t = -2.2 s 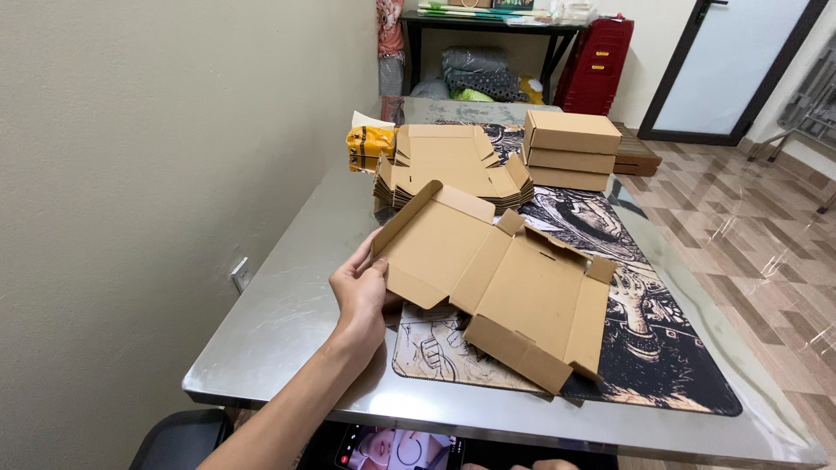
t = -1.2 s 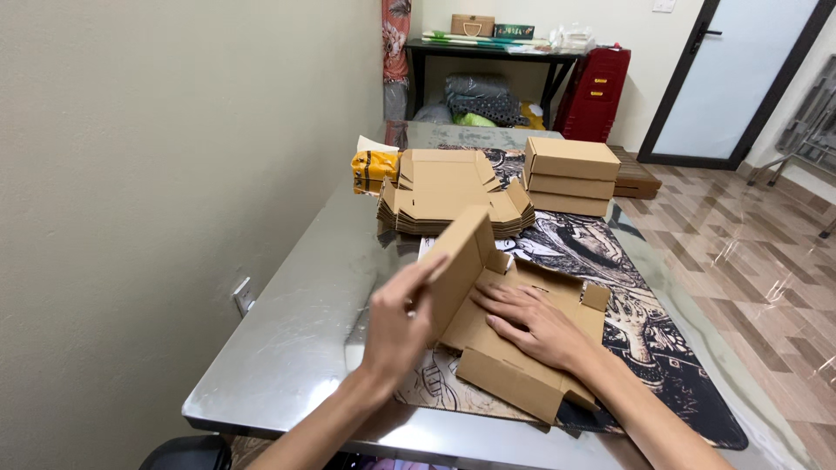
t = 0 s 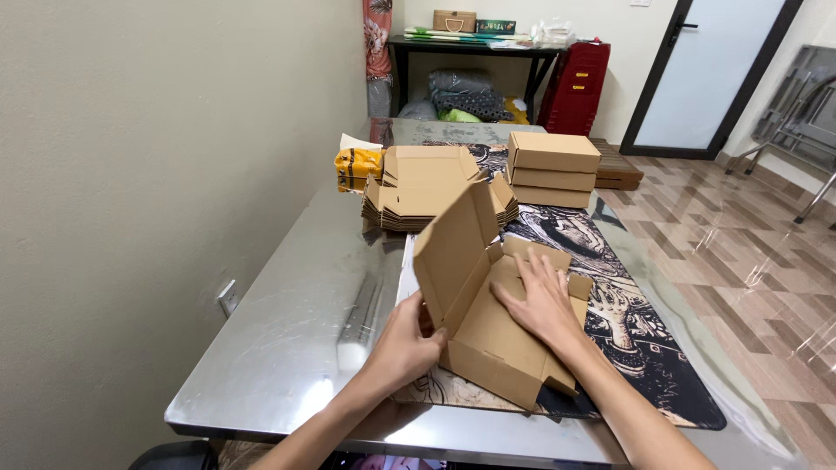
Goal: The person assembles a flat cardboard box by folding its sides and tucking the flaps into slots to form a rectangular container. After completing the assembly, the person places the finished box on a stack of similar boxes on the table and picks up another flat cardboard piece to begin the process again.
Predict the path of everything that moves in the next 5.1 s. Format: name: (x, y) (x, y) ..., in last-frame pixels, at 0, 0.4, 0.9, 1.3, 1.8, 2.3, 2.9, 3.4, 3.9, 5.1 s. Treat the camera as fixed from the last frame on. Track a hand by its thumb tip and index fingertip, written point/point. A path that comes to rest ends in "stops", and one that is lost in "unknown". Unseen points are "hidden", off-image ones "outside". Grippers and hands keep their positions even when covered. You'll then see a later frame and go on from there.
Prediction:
brown cardboard mailer box: (486, 300) (490, 299) (488, 296) (490, 301) (491, 300) (448, 251) (444, 243) (474, 250) (481, 241) (498, 211)
left hand: (446, 335)/(450, 308) (460, 328)/(469, 290) (471, 339)/(464, 295) (464, 338)/(474, 316) (460, 325)/(474, 330) (397, 275)/(398, 275) (400, 286)/(404, 285) (435, 289)/(438, 281) (436, 282)/(450, 309) (437, 288)/(441, 292)
right hand: (491, 294)/(511, 262) (492, 288)/(512, 266) (491, 288)/(514, 269) (494, 287)/(509, 270) (494, 289)/(507, 270) (564, 271)/(569, 249) (561, 307)/(566, 281) (534, 323)/(554, 261) (525, 324)/(555, 269) (537, 309)/(559, 262)

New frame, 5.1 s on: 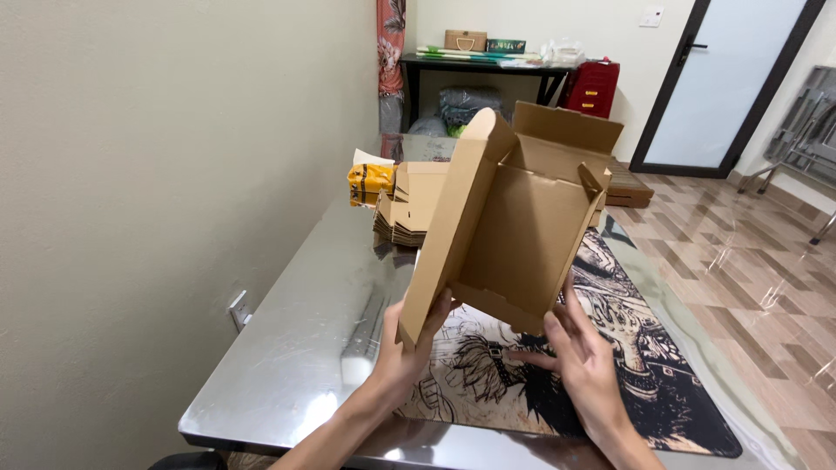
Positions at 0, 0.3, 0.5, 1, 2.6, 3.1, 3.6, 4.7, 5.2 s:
brown cardboard mailer box: (509, 228) (507, 226) (505, 237) (461, 258) (524, 375) (539, 323) (547, 312) (567, 328) (558, 271)
left hand: (449, 303)/(452, 307) (460, 303)/(458, 292) (460, 309)/(450, 303) (465, 333)/(469, 331) (448, 338)/(462, 309) (428, 298)/(458, 297) (432, 294)/(455, 294) (465, 330)/(471, 332) (456, 300)/(446, 271)
right hand: (548, 326)/(569, 280) (538, 314)/(579, 268) (524, 327)/(542, 300) (477, 370)/(498, 311) (589, 355)/(579, 350) (632, 316)/(634, 309) (612, 321)/(571, 341) (634, 333)/(596, 337) (609, 307)/(593, 279)

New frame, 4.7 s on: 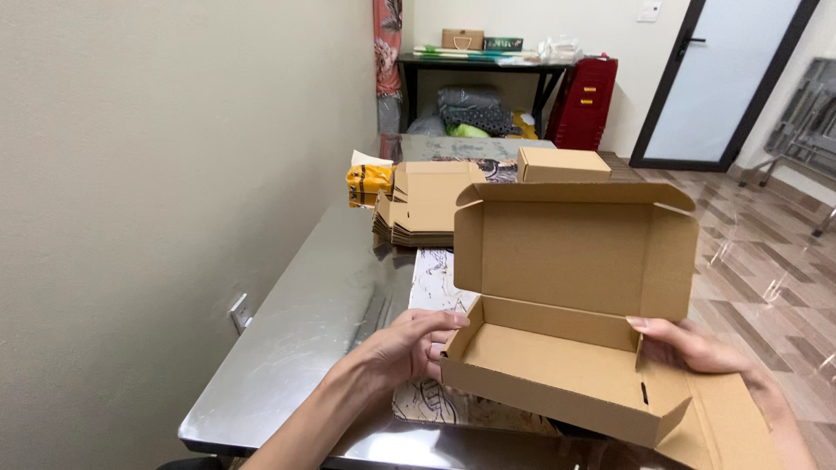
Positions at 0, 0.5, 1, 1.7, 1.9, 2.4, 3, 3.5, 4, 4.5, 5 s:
brown cardboard mailer box: (568, 326) (558, 269) (529, 260) (539, 256) (541, 260) (515, 263) (555, 250) (572, 305) (586, 313) (595, 319) (534, 263)
left hand: (466, 330)/(472, 332) (456, 300)/(446, 272) (475, 324)/(465, 280) (428, 334)/(497, 301) (478, 349)/(497, 305) (497, 344)/(478, 349) (519, 359)/(480, 322) (514, 396)/(504, 385) (514, 404)/(484, 397) (511, 402)/(490, 395) (518, 368)/(509, 368)
right hand: (636, 330)/(598, 335) (610, 304)/(594, 276) (561, 315)/(557, 300) (557, 314)/(544, 303) (559, 314)/(548, 310) (561, 310)/(549, 289) (550, 325)/(566, 323) (520, 344)/(519, 324) (522, 344)/(527, 322) (515, 348)/(519, 330) (529, 324)/(529, 319)

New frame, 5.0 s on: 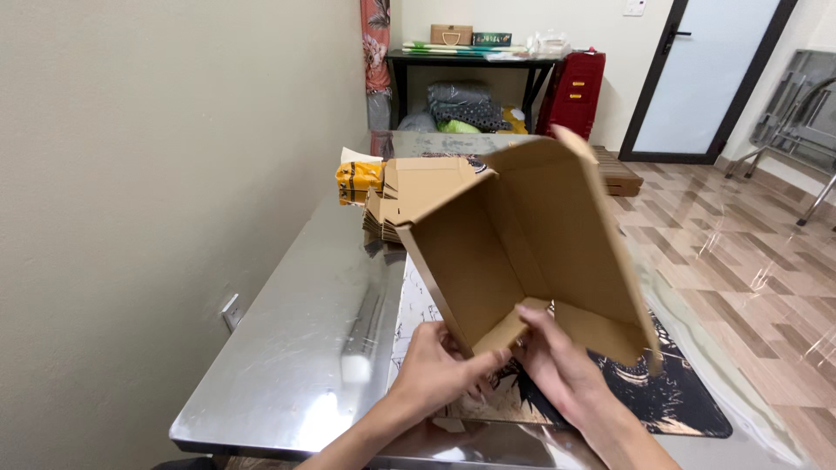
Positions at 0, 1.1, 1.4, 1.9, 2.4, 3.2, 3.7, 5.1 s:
brown cardboard mailer box: (522, 255) (523, 285) (542, 281) (527, 249) (524, 249) (499, 315) stops
left hand: (508, 359)/(499, 359) (461, 300)/(437, 274) (458, 313)/(445, 264) (448, 296)/(433, 258) (456, 308)/(450, 270) (443, 288)/(445, 282) (441, 289)/(432, 259) (443, 291)/(447, 282)
right hand: (519, 316)/(518, 311) (577, 293)/(560, 292) (589, 293)/(579, 294) (599, 270)/(575, 258) (606, 286)/(588, 260) (582, 295)/(557, 313) (591, 284)/(566, 270) (585, 285)/(562, 280)

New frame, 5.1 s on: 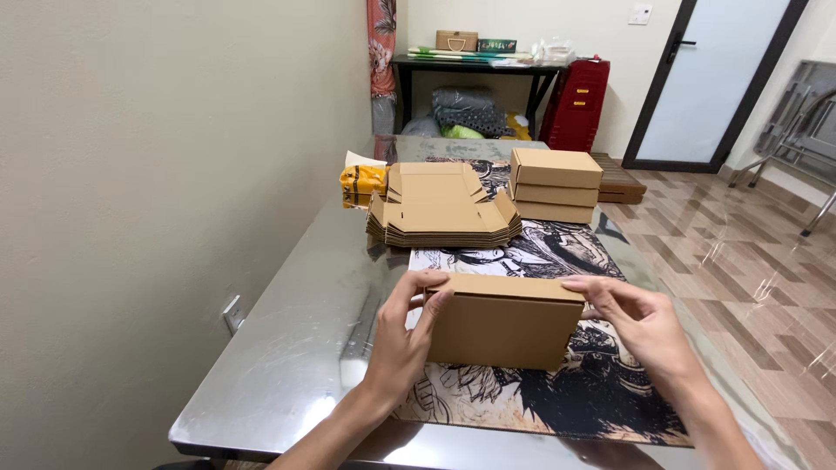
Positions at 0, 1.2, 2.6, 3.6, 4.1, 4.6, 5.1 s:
brown cardboard mailer box: (503, 320) (572, 183) (566, 143) (570, 155) stops
flat cardboard box blank: (439, 200) (439, 200) (439, 200) (445, 197) (469, 187) (527, 234) (547, 313)
left hand: (446, 298)/(450, 288) (510, 237)/(494, 196) (436, 252)/(438, 238) (420, 250)/(431, 249) (437, 253)/(437, 239) (459, 291)/(450, 257) (472, 361)/(471, 325)
right hand: (589, 294)/(565, 289) (631, 225)/(629, 202) (606, 147)/(609, 140) (508, 226)/(509, 206) (542, 192)/(542, 180) (643, 248)/(651, 232) (669, 340)/(681, 327)

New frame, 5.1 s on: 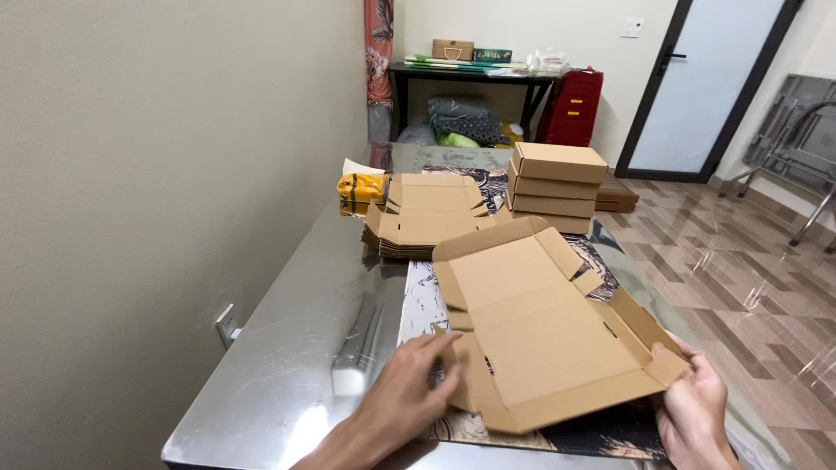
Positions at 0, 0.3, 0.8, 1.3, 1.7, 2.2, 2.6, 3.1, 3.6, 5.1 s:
flat cardboard box blank: (538, 326) (515, 301) (504, 322) (503, 325) (500, 323) (506, 323) stops
left hand: (463, 376)/(462, 339) (421, 350)/(426, 306) (439, 367)/(450, 345) (451, 386)/(451, 381) (458, 399)/(456, 394) (458, 403)/(465, 393) (459, 397)/(457, 402) (459, 395)/(455, 381) stops
right hand: (660, 354)/(671, 340) (638, 357)/(653, 333) (598, 381)/(587, 360) (583, 384)/(578, 356) (583, 394)/(575, 348) (584, 407)/(579, 323) (599, 380)/(578, 316) (592, 378)/(560, 307) (595, 370)/(576, 329) (599, 379)/(582, 344)

